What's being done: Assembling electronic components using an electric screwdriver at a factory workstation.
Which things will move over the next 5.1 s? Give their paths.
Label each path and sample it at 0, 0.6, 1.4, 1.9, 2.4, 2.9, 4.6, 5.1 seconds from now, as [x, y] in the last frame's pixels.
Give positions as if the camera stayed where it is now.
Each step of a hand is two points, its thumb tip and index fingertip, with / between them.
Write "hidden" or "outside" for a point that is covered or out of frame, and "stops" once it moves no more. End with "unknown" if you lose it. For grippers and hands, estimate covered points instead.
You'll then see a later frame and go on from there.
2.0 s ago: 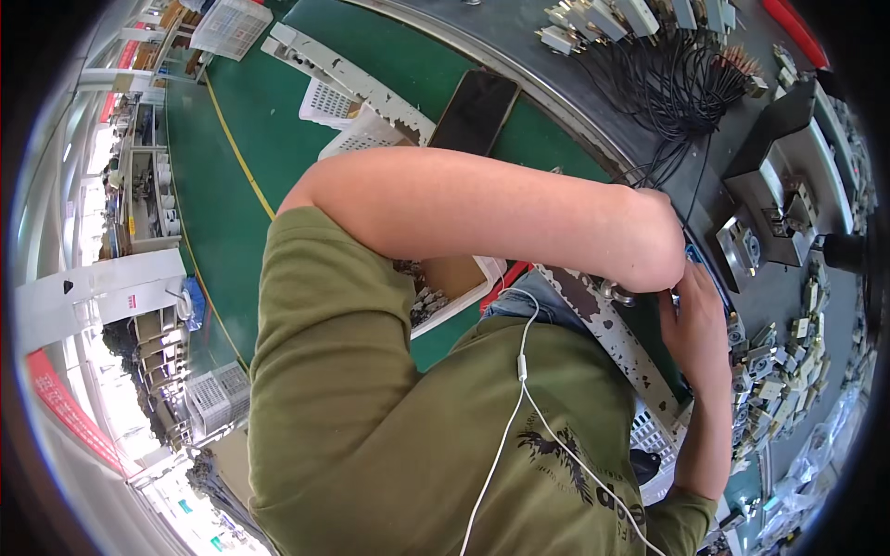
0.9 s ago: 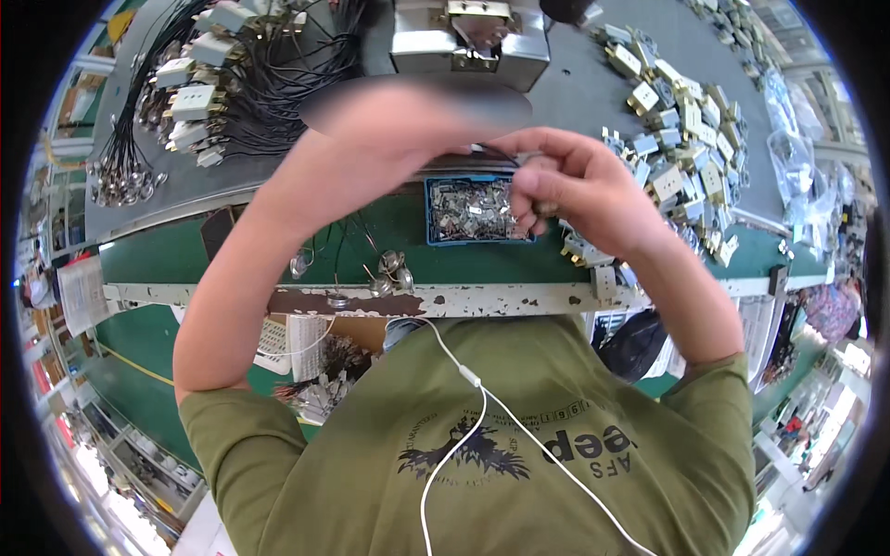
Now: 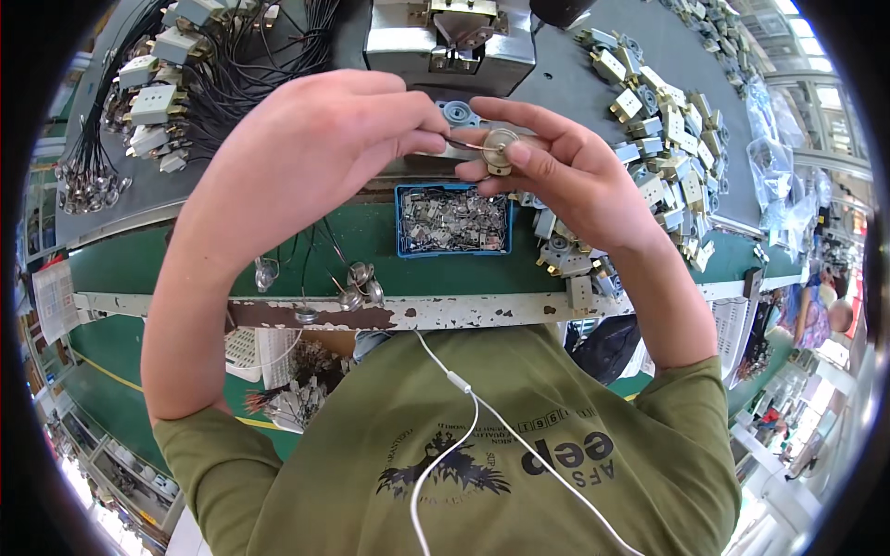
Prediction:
black electric screwdriver: [559, 10] [559, 10] [559, 10] [559, 10] [559, 10] [559, 10] outside outside
round metal sensor disc with black lead: [501, 150] [529, 91] [464, 157] [460, 164] [437, 207] [432, 214] [454, 120] [459, 120]
left hand: [413, 148]/[421, 129] [448, 157]/[459, 139] [427, 177]/[397, 155] [430, 181]/[403, 161] [408, 225]/[443, 189] [408, 234]/[438, 203] [437, 134]/[451, 101] [439, 137]/[459, 100]
right hand: [510, 143]/[471, 107] [549, 95]/[510, 76] [471, 179]/[449, 136] [473, 179]/[448, 139] [477, 154]/[478, 110] [472, 165]/[457, 109] unknown

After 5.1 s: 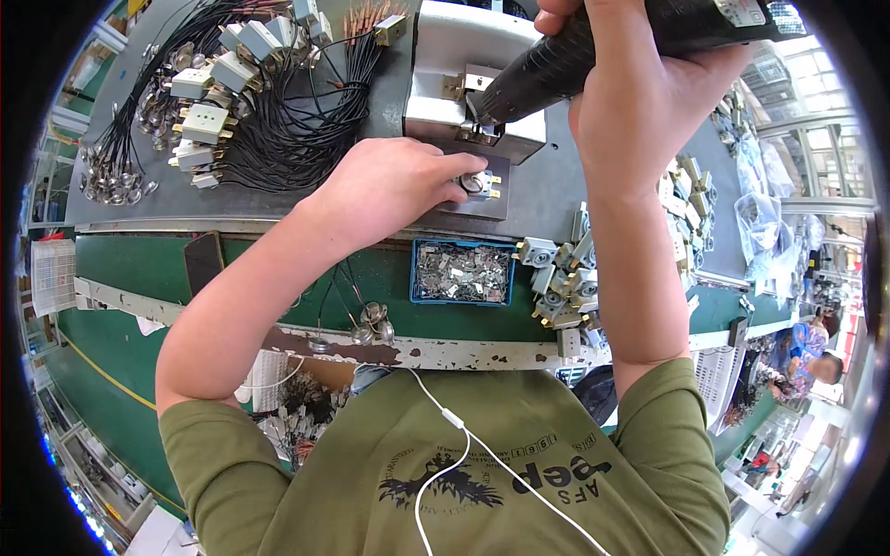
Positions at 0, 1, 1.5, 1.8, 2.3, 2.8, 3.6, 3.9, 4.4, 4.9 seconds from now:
black electric screwdriver: [626, 38] [630, 87] [623, 97] [597, 107] [511, 152] [652, 147] [657, 44] [653, 38] [545, 63] [594, 45]
left hand: [454, 196]/[474, 163] [455, 191]/[468, 160] [456, 192]/[469, 162] [456, 189]/[472, 160] [452, 189]/[468, 160] [456, 275]/[459, 272] [462, 288]/[473, 279] [460, 287]/[473, 274] [459, 277]/[475, 268] [459, 277]/[474, 267]
right hand: outside [554, 11]/[591, 2] [586, 56]/[649, 26] [593, 50]/[670, 12] [504, 65]/[622, 19] [673, 108]/[749, 93] outside outside outside outside

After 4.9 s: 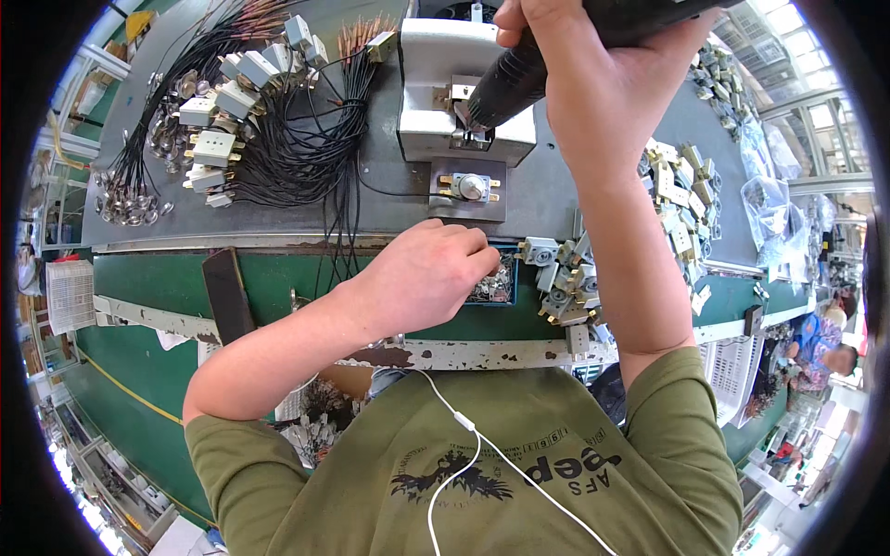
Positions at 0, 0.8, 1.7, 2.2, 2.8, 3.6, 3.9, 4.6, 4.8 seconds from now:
black electric screwdriver: [563, 44] [493, 79] [520, 73] [474, 147] [484, 108] [587, 83] stops
grey thermostat body with brass terminals: [470, 188] [470, 188] [470, 188] [470, 188] [470, 188] [465, 206] [253, 73] hidden hidden
round metal sensor disc with black lead: [473, 186] [473, 186] [473, 186] [473, 186] [473, 186] [461, 203] hidden hidden hidden
grey thermostat body with brass terminals: hidden hidden hidden hidden hidden hidden [622, 170] [505, 191] [470, 196]
left hand: [465, 280]/[479, 268] [440, 211]/[447, 200] [430, 202]/[438, 194] [436, 199]/[438, 192] [448, 201]/[439, 179] [438, 218]/[459, 187] [249, 80]/[241, 42] [348, 302]/[364, 286] [344, 302]/[361, 291]
right hand: outside outside [439, 27]/outside [412, 42]/outside [404, 70]/outside outside [640, 171]/[617, 141] [516, 205]/[494, 138] [481, 208]/[460, 165]

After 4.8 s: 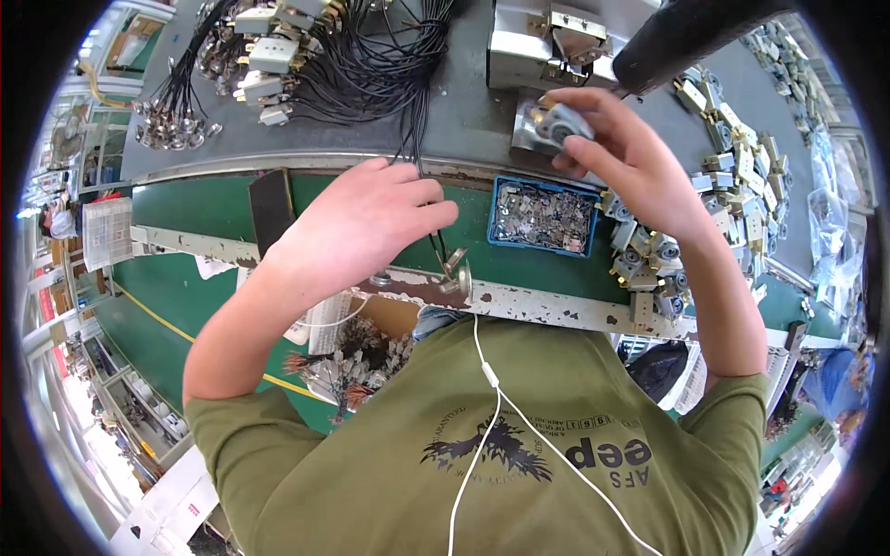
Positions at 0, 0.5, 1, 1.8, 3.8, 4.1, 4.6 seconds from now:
round metal sensor disc with black lead: [459, 275] [406, 281] [316, 248] [539, 281] [590, 128] [595, 137] [559, 172]
bunch of metal sensor discs with black leads: [451, 271] [416, 256] [360, 243] [465, 258] stops
left hand: [402, 231]/[423, 220] [383, 234]/[417, 224] [379, 231]/[400, 201] [442, 172]/[478, 150] [513, 159]/[521, 146] [501, 155]/[513, 142] [530, 183]/[515, 153]
right hand: [568, 145]/[547, 99] [558, 134]/[552, 114] [513, 185]/[503, 150] [532, 244]/[508, 203] [579, 152]/[565, 128] [580, 164]/[570, 133] [570, 176]/[553, 138]

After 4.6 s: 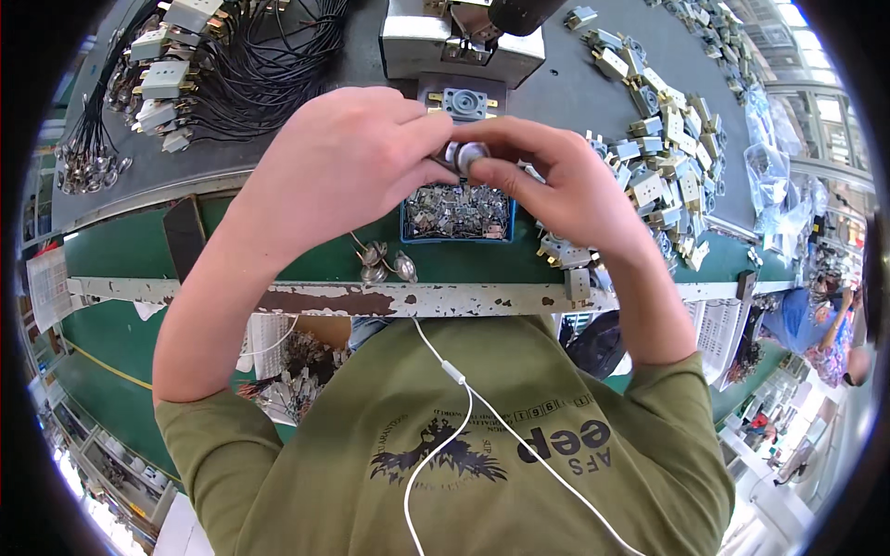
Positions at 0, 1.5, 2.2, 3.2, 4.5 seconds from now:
black electric screwdriver: [526, 14] [526, 2] outside outside outside
round metal sensor disc with black lead: [471, 158] [469, 100] stops
left hand: [440, 174]/[420, 144] [439, 120]/[452, 91] stops
right hand: [484, 161]/[462, 122] outside unknown

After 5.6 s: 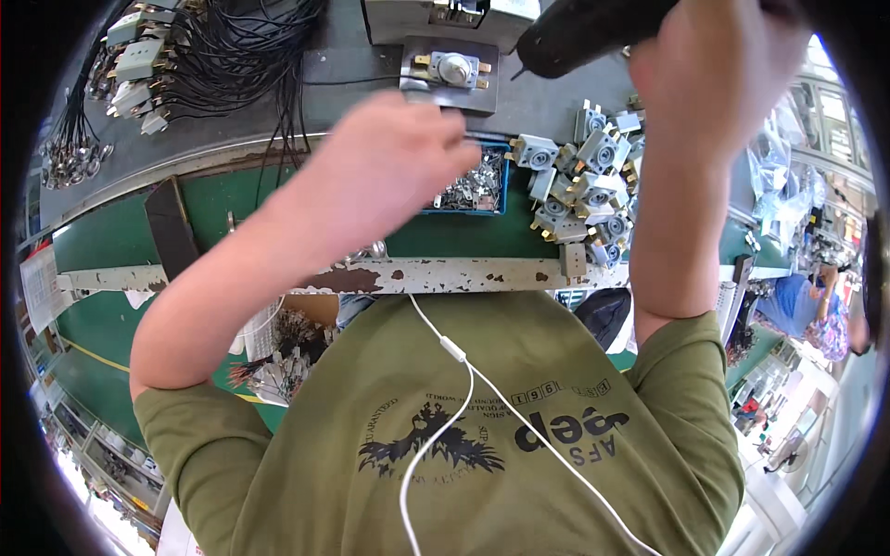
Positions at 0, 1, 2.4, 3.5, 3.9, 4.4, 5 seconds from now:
black electric screwdriver: [605, 25] hidden outside outside [430, 8] outside outside
grey thermostat body with brass terminals: [452, 69] [452, 69] [452, 69] [452, 69] [452, 69] [451, 82] [450, 98]
round metal sensor disc with black lead: [453, 67] [453, 67] [453, 67] [453, 67] [453, 67] [448, 79] [442, 94]
left hand: [430, 167]/[442, 158] [435, 202]/[445, 190] [418, 100]/[412, 91] [413, 91]/[405, 72] [419, 95]/[409, 66] [414, 94]/[410, 61] [424, 121]/[448, 87]

